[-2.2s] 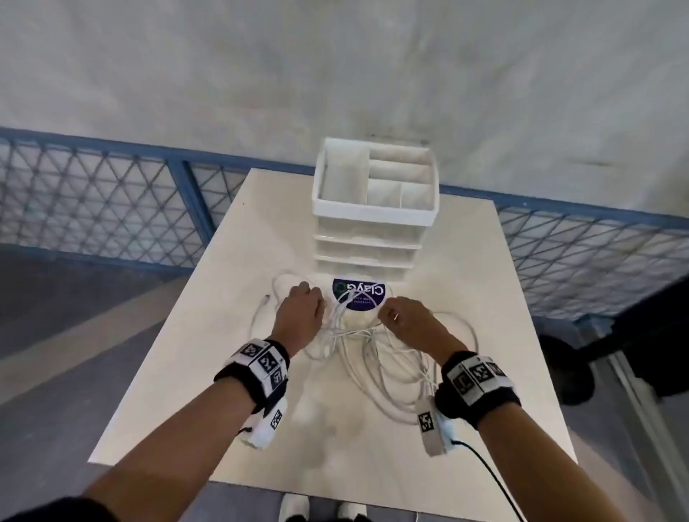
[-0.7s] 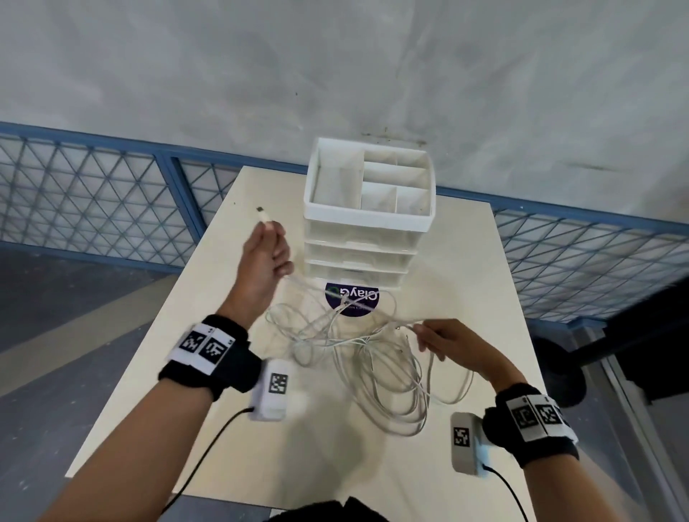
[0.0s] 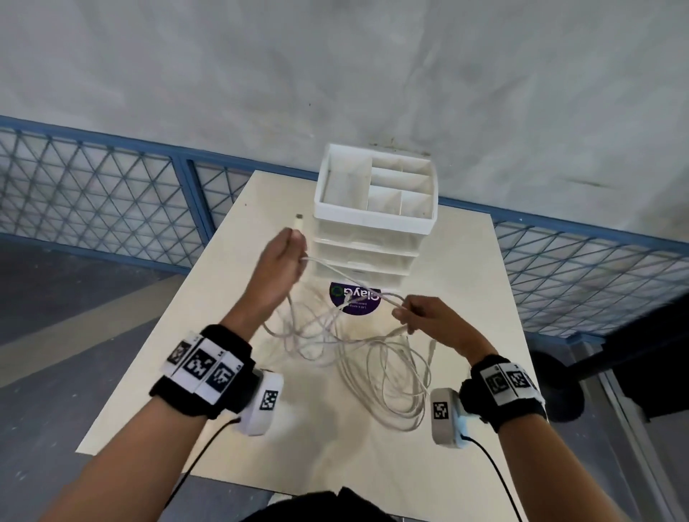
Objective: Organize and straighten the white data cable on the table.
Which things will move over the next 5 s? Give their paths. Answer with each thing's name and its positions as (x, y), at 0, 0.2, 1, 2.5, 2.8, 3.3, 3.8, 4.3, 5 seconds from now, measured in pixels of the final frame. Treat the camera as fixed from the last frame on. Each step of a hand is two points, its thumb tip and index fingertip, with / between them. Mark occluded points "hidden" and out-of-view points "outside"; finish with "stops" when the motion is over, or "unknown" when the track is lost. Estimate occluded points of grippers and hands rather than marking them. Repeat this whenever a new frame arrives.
bunch of white data cables: (364, 344) (354, 341) (361, 336) (376, 351) (380, 356) (377, 350) (372, 345) (359, 352) (343, 333)
left hand: (299, 229)/(305, 252) (258, 223)/(269, 248) (317, 204)/(321, 227) (309, 345)/(300, 358) (336, 364)/(325, 374) (335, 357)/(330, 369) (350, 275)/(361, 283) (345, 275)/(361, 285) (263, 247)/(272, 265)
right hand: (393, 311)/(404, 323) (411, 312)/(409, 317) (395, 289)/(402, 292) (460, 364)/(471, 359) (434, 389)/(451, 407) (446, 355)/(446, 350) (375, 298)/(378, 296) (347, 321)/(354, 316) (389, 300)/(397, 325)

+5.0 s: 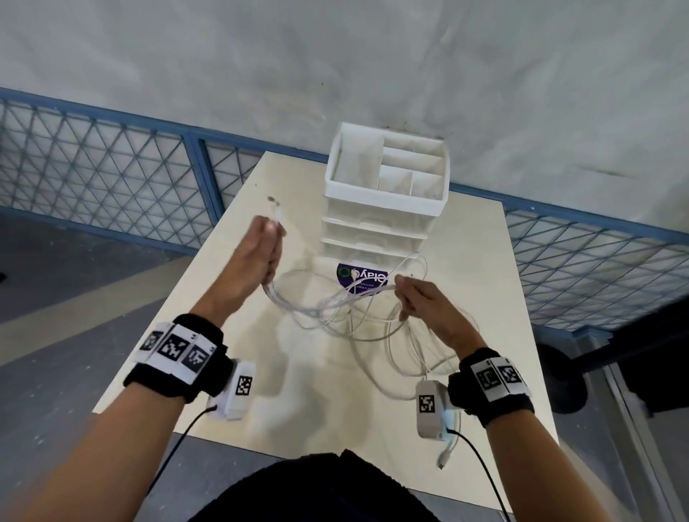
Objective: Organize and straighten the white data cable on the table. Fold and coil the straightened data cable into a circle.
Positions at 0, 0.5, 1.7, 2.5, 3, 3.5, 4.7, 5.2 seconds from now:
bunch of white data cables: (350, 307) (351, 311) (399, 279) (407, 317) (415, 353) (399, 350) (345, 291) (347, 260)
left hand: (273, 219)/(282, 237) (321, 253)/(315, 272) (280, 171)/(287, 201) (288, 304)/(278, 323) (329, 363)/(307, 372) (342, 338)/(332, 341) (227, 181)/(239, 203) (326, 260)/(319, 276)
right hand: (396, 277)/(403, 302) (373, 252)/(394, 285) (424, 234)/(441, 262) (462, 303)/(472, 335) (452, 392)/(459, 402) (410, 330)/(409, 330) (356, 297)/(371, 316) (363, 254)/(382, 287)

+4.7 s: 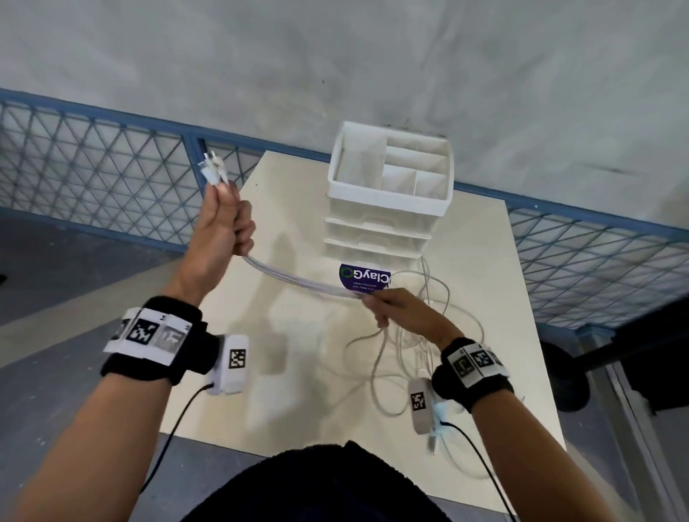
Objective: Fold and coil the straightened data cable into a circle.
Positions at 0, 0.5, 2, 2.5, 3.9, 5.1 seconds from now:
bunch of white data cables: (350, 294) (352, 262) (376, 228) (392, 360) (357, 379) (344, 285)
left hand: (229, 182)/(242, 205) (330, 262)/(324, 278) (276, 229)/(275, 255) (320, 346)/(298, 362) (337, 270)/(350, 289) (280, 198)/(295, 218)
right hand: (361, 299)/(376, 318) (367, 256)/(387, 290) (447, 211)/(456, 250) (462, 358)/(476, 379) (346, 313)/(345, 307) (346, 299)/(350, 307)

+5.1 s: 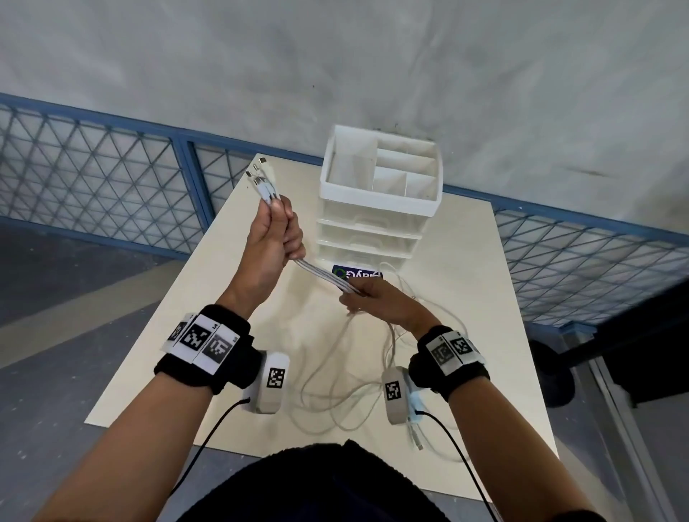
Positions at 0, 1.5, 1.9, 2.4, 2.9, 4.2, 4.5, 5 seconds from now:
bunch of white data cables: (339, 283) (362, 317) (351, 287) (369, 228) (355, 233) (374, 211) (392, 247) (366, 419)
left hand: (276, 198)/(291, 217) (282, 185)/(280, 202) (348, 221)/(342, 233) (325, 201)/(317, 218) (280, 192)/(275, 212) (291, 167)/(286, 184) (290, 210)/(279, 225) (290, 369)/(268, 370)
right hand: (340, 298)/(344, 306) (426, 309)/(435, 312) (358, 242)/(422, 157) (356, 244)/(361, 260) (380, 247)/(409, 271) (457, 260)/(465, 281) (508, 265)/(520, 294) (471, 413)/(490, 428)

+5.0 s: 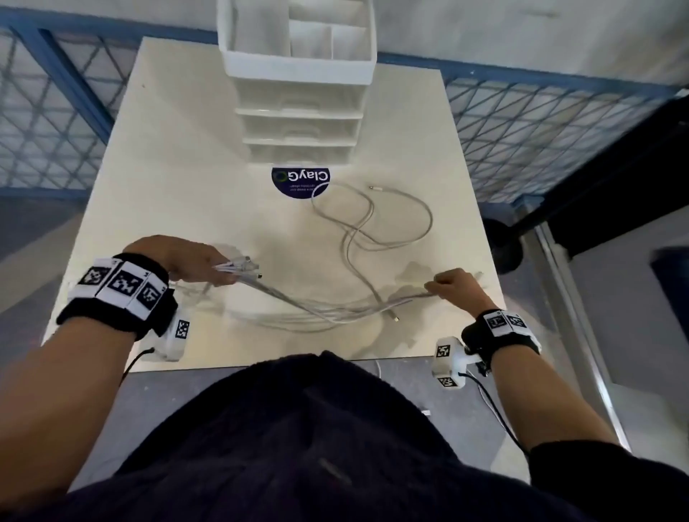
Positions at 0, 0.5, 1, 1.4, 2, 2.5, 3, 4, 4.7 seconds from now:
bunch of white data cables: (328, 312) (313, 310) (319, 249) (283, 211) (277, 190) (258, 158) (249, 133) (287, 92) (315, 186)
left hand: (240, 280)/(217, 287) (251, 274)/(239, 282) (263, 219)/(253, 232) (260, 135)/(279, 154) (267, 119)/(289, 140) (194, 52)/(218, 84) outside/(129, 13) (167, 81)/(175, 106) (223, 168)/(219, 173)
right hand: (429, 287)/(445, 296) (375, 293)/(359, 277) (372, 218)/(376, 215) (301, 169)/(305, 170) (283, 149)/(289, 154) (256, 173)/(261, 186) (262, 171)/(300, 182) (378, 167)/(399, 176) (376, 232)/(402, 226)

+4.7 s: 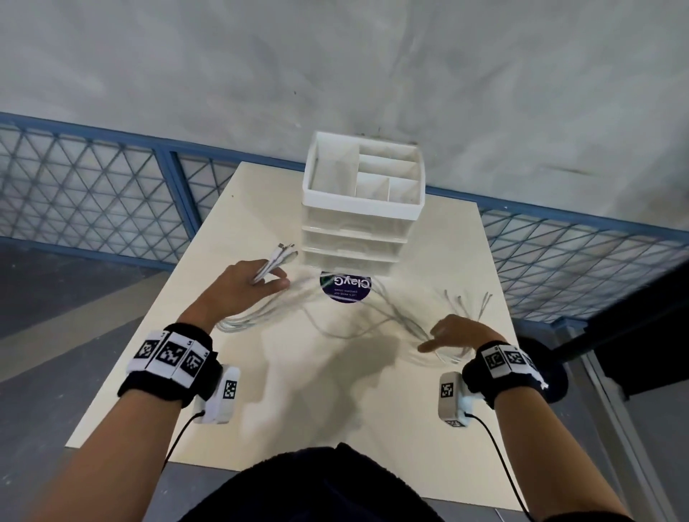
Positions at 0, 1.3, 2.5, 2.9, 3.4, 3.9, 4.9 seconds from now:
bunch of white data cables: (361, 301) (336, 294) (315, 273) (331, 275) (342, 263) (354, 234) (315, 278)
left hand: (287, 280)/(284, 283) (320, 252)/(323, 272) (270, 204)/(281, 225) (290, 280)/(297, 291) (321, 264)/(324, 314) (292, 219)/(285, 253) (287, 228)/(307, 246)
right hand: (412, 350)/(438, 346) (319, 245)/(323, 238) (325, 263)/(331, 297) (338, 263)/(361, 285) (345, 246)/(370, 262) (373, 244)/(380, 273) (326, 270)/(337, 309)

